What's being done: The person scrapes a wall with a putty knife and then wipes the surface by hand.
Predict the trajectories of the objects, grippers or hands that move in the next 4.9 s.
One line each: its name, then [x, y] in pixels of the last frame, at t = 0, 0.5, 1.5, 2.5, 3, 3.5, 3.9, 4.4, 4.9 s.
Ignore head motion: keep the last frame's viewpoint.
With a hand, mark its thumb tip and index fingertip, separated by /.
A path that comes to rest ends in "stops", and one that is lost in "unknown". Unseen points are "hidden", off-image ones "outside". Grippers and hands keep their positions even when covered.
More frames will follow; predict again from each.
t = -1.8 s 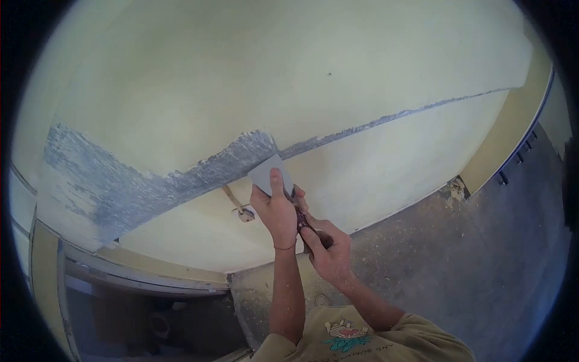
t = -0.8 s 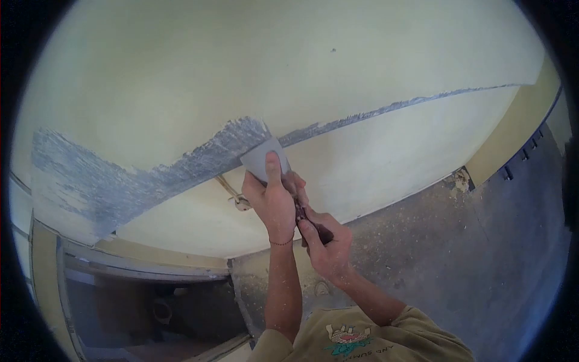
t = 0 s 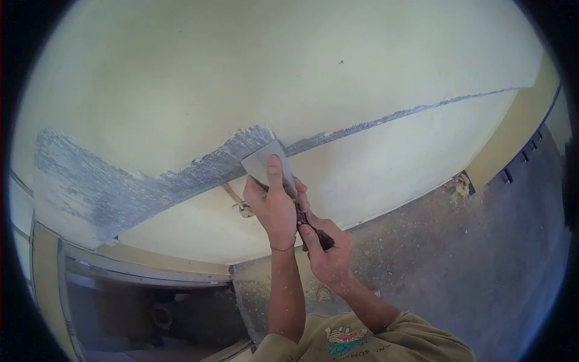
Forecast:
metal putty knife with dark brown handle: [292, 193] [294, 189] [305, 194] [280, 163] [301, 197] [299, 188] [289, 175] [307, 195] [307, 192]
left hand: [271, 155]/[282, 171] [272, 153]/[284, 170] [285, 164]/[292, 174] [252, 121]/[266, 141] [283, 164]/[288, 174] [280, 155]/[288, 170] [265, 134]/[277, 160] [288, 163]/[293, 171] [288, 156]/[295, 171]
right hand: [305, 228]/[305, 215] [309, 223]/[307, 212] [320, 228]/[317, 220] [299, 200]/[296, 192] [316, 230]/[316, 213] [312, 225]/[310, 215] [304, 215]/[302, 204] [324, 226]/[323, 215] [318, 227]/[317, 220]

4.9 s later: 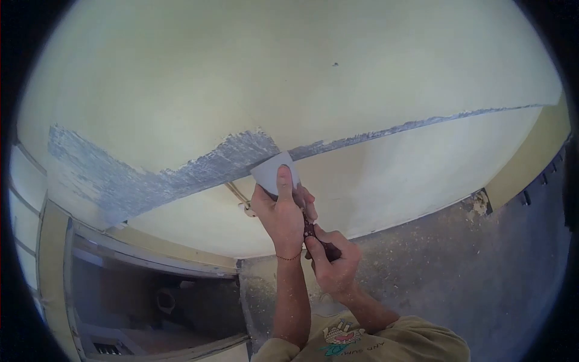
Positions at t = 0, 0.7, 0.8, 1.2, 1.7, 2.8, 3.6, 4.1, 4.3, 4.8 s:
metal putty knife with dark brown handle: [300, 203] [297, 203] [299, 207] [301, 203] [286, 191] [286, 190] [297, 204] [301, 204] [307, 208] [302, 198]
left hand: [281, 165]/[290, 180] [275, 162]/[285, 176] [279, 168]/[288, 181] [282, 166]/[291, 181] [258, 146]/[271, 163] [259, 149]/[270, 165] [278, 162]/[286, 176] [280, 171]/[290, 179] [289, 174]/[298, 181] [280, 159]/[288, 170]
right hand: [310, 240]/[311, 232] [309, 241]/[311, 231] [312, 243]/[313, 235] [311, 239]/[311, 234] [300, 228]/[302, 218] [303, 227]/[306, 214] [306, 234]/[307, 225] [316, 236]/[316, 224] [320, 238]/[320, 227] [314, 234]/[315, 225]

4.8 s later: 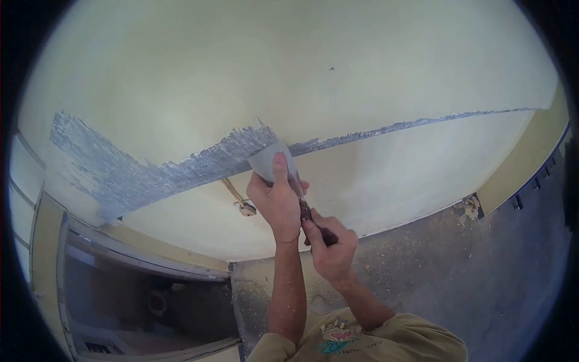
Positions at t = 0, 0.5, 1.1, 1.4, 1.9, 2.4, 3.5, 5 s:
metal putty knife with dark brown handle: [298, 191] [290, 190] [288, 180] [293, 185] [303, 199] [298, 193] [303, 198] [294, 187]
left hand: [278, 154]/[285, 165] [270, 152]/[279, 160] [271, 146]/[281, 160] [272, 148]/[283, 159] [288, 168]/[291, 176] [283, 159]/[287, 172] [287, 164]/[292, 176] [270, 153]/[284, 170]
right hand: [308, 226]/[309, 218] [302, 222]/[303, 212] [302, 215]/[301, 207] [308, 218]/[307, 207] [315, 231]/[314, 222] [308, 228]/[308, 222] [312, 230]/[311, 225] [315, 213]/[318, 211]

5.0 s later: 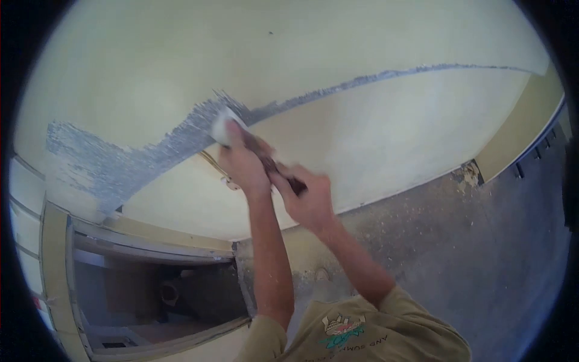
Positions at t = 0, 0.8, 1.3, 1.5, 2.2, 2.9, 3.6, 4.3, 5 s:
metal putty knife with dark brown handle: [258, 150] [273, 158] [232, 124] [223, 125] [274, 156] [278, 156] [257, 145] [273, 157] [268, 155]
left hand: [230, 122]/[247, 136] [252, 129]/[263, 139] [205, 89]/[222, 102] [197, 93]/[216, 107] [253, 126]/[264, 137] [255, 126]/[267, 138] [235, 113]/[248, 131] [252, 128]/[265, 139] [246, 125]/[261, 137]
right hand: [281, 174]/[284, 172] [287, 189]/[287, 183] [257, 158]/[258, 151] [244, 159]/[245, 151] [289, 187]/[289, 182] [293, 185]/[295, 181] [273, 180]/[274, 175] [288, 187]/[288, 184] [287, 184]/[288, 179]

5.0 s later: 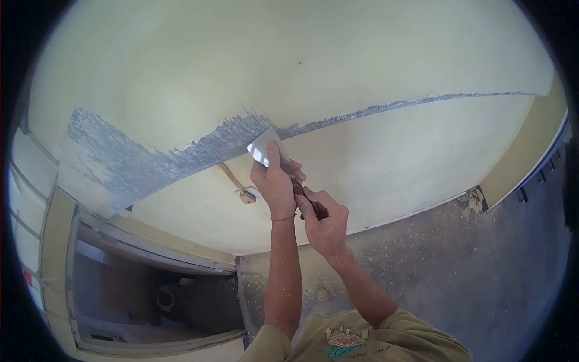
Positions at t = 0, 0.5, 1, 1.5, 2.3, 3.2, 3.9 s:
metal putty knife with dark brown handle: [288, 171] [277, 163] [275, 160] [297, 173] [271, 145] [279, 156] [277, 162]
left hand: [270, 143]/[282, 154] [259, 130]/[272, 144] [255, 128]/[268, 142] [277, 143]/[289, 158] [248, 110]/[264, 129] [259, 124]/[270, 140] [259, 130]/[271, 143]
right hand: [302, 199]/[303, 194] [290, 189]/[293, 188] [286, 190]/[287, 189] [308, 199]/[309, 193] [286, 178]/[288, 173] [292, 187]/[294, 182] [288, 191]/[289, 190]

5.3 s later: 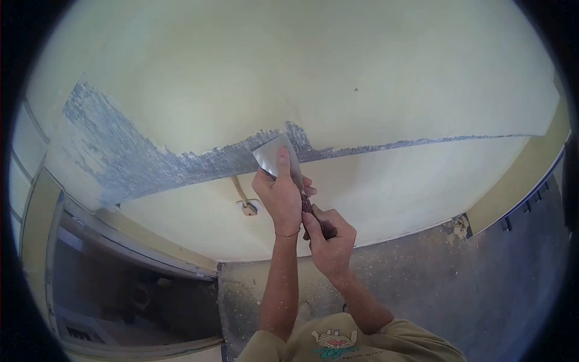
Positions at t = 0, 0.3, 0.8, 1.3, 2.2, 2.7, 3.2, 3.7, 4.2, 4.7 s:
metal putty knife with dark brown handle: [299, 185] [297, 180] [296, 179] [297, 181] [375, 257] [329, 200] [325, 196] [326, 198] [323, 194] [314, 197]
left hand: [281, 149]/[290, 162] [280, 140]/[290, 154] [279, 144]/[289, 163] [279, 152]/[289, 165] [354, 247]/[352, 254] [319, 176]/[326, 185] [315, 162]/[322, 178] [313, 166]/[323, 180] [312, 164]/[320, 178] [303, 166]/[314, 183]
right hand: [309, 215]/[309, 215] [307, 211]/[307, 210] [306, 213]/[307, 212] [310, 213]/[311, 210] [382, 275]/[383, 274] [337, 230]/[337, 213] [330, 224]/[331, 213] [332, 224]/[332, 214] [324, 223]/[324, 213] [319, 226]/[319, 214]

